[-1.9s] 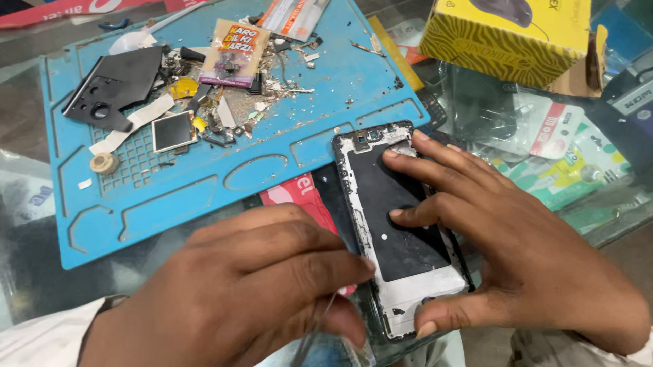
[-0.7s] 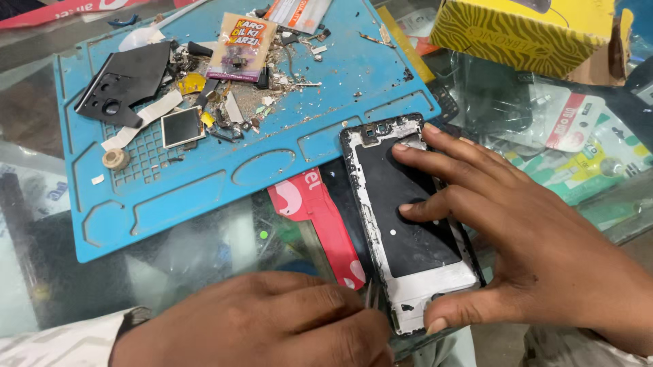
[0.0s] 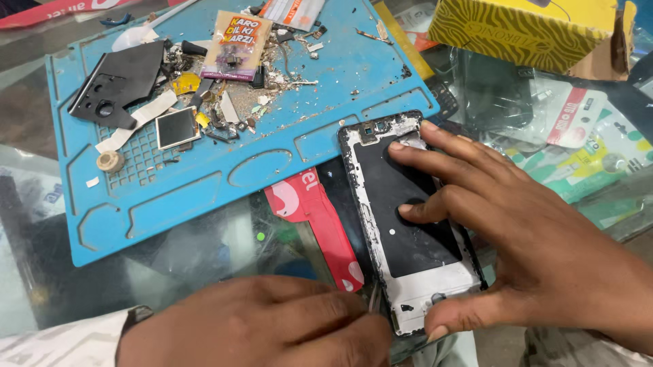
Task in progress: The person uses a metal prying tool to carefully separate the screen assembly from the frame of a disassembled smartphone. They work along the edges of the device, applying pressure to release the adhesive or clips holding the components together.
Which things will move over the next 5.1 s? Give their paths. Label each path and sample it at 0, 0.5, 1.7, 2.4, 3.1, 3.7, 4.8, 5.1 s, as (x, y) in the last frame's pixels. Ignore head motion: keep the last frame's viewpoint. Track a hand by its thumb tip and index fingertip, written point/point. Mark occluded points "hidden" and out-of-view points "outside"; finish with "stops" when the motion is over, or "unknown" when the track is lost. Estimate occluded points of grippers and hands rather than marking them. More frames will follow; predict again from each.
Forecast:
metal tweezers: (372, 300) (371, 298) (269, 327) (265, 323) (285, 329) (299, 334) (274, 336) (253, 330)
left hand: outside/(370, 333) outside/(367, 325) (362, 314)/(330, 311) (357, 318)/(331, 316) (363, 307)/(334, 305) (363, 318)/(349, 311) (325, 342)/(316, 328) (329, 333)/(325, 318)
right hand: (437, 340)/(413, 219) (433, 343)/(415, 222) (433, 336)/(414, 218) (429, 336)/(402, 200) (426, 335)/(388, 193) (425, 329)/(389, 191) stops

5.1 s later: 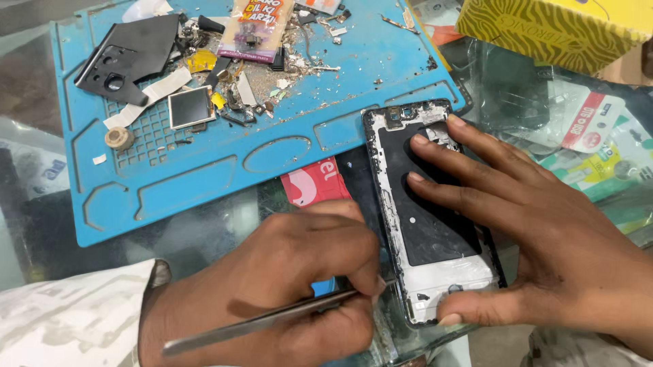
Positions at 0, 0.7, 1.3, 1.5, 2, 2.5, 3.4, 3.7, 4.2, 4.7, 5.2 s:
metal tweezers: (281, 316) (300, 322) (307, 320) (281, 303) (301, 313) (301, 315) (301, 317) (298, 316) (282, 313) (289, 323) (300, 321)
left hand: (358, 323)/(353, 308) (368, 323)/(357, 304) (368, 319)/(360, 298) (368, 291)/(357, 274) (368, 304)/(352, 289) (369, 308)/(353, 293) (372, 310)/(357, 296) (368, 309)/(352, 297) (367, 293)/(371, 283) (376, 301)/(356, 299) (382, 303)/(365, 295)
right hand: (448, 324)/(419, 183) (443, 323)/(414, 186) (445, 324)/(415, 185) (442, 322)/(412, 187) (441, 325)/(414, 188) (441, 324)/(414, 188) (442, 329)/(411, 192) (441, 328)/(413, 193) (439, 325)/(411, 189) (439, 325)/(410, 189) (435, 320)/(411, 186)

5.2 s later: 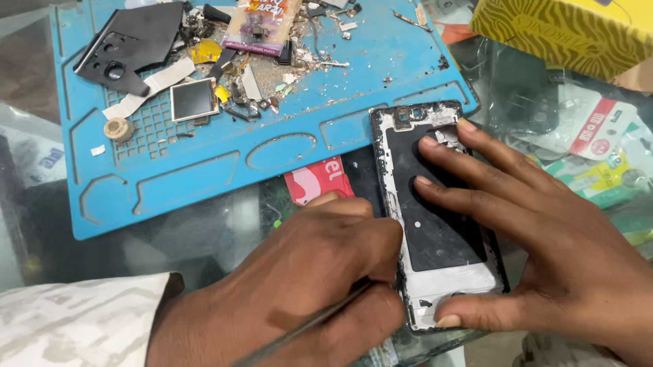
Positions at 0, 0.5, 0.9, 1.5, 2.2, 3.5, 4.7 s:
metal tweezers: (311, 323) (314, 318) (307, 320) (298, 318) (314, 320) (328, 322) (334, 353)
left hand: (396, 306)/(377, 297) (390, 307)/(367, 293) (388, 306)/(364, 294) (380, 298)/(358, 290) (388, 304)/(366, 295) (391, 320)/(373, 302) (390, 311)/(382, 280)

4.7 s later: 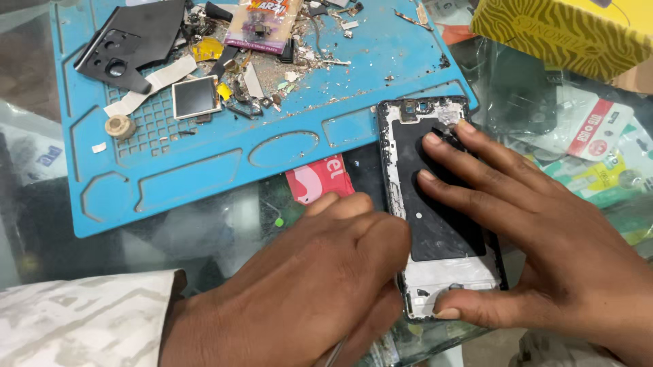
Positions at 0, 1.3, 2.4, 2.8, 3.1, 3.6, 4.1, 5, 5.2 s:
metal tweezers: (337, 350) (325, 338) (318, 292) (323, 283) (332, 274) (332, 269) (343, 271) (354, 317) (353, 318)
disassembled smartphone frame: (440, 208) (439, 211) (443, 215) (443, 214) (442, 212) (445, 214) (442, 223) (439, 213) (439, 212)
left hand: (392, 309)/(385, 277) (390, 301)/(386, 271) (373, 258)/(365, 234) (371, 253)/(367, 222) (370, 259)/(385, 215) (364, 268)/(357, 241) (373, 282)/(377, 250) (380, 322)/(366, 305) (379, 319)/(366, 303)
right hand: (444, 316)/(427, 180) (443, 320)/(428, 180) (449, 325)/(425, 191) (449, 321)/(426, 189) (447, 319)/(424, 192) (451, 330)/(418, 209) (453, 323)/(427, 202) (445, 312)/(427, 193) (446, 314)/(427, 194)

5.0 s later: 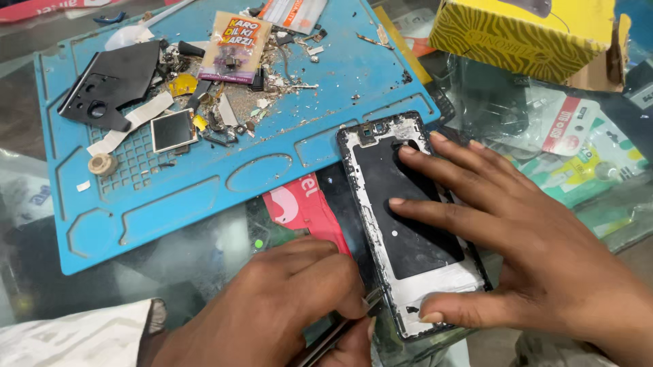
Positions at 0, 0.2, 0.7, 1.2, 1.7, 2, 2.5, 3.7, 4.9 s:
metal tweezers: (332, 335) (330, 337) (329, 339) (330, 342) (327, 350) (325, 355) (314, 329) (328, 340) (328, 341)
left hand: (358, 338)/(341, 323) (357, 335)/(342, 321) (352, 338)/(345, 319) (351, 345)/(340, 323) (347, 348)/(340, 322) (347, 331)/(336, 313) (340, 318)/(327, 288) (347, 338)/(335, 326) (355, 339)/(342, 320)

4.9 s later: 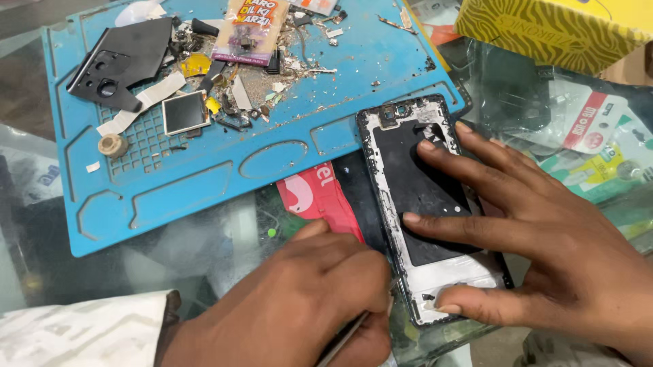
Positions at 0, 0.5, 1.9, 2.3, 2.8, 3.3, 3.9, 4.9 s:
metal tweezers: (347, 335) (349, 336) (349, 342) (349, 333) (329, 318) (304, 322) (315, 317) (352, 326)
left hand: (374, 334)/(362, 315) (369, 339)/(358, 322) (373, 334)/(362, 311) (377, 327)/(363, 306) (373, 296)/(360, 278) (364, 287)/(349, 271) (365, 292)/(353, 271) (370, 332)/(366, 309)
right hand: (445, 313)/(415, 227) (444, 310)/(414, 226) (442, 309)/(417, 223) (440, 312)/(416, 223) (443, 312)/(415, 223) (445, 314)/(417, 224) (444, 314)/(417, 223) (549, 211)/(534, 102)

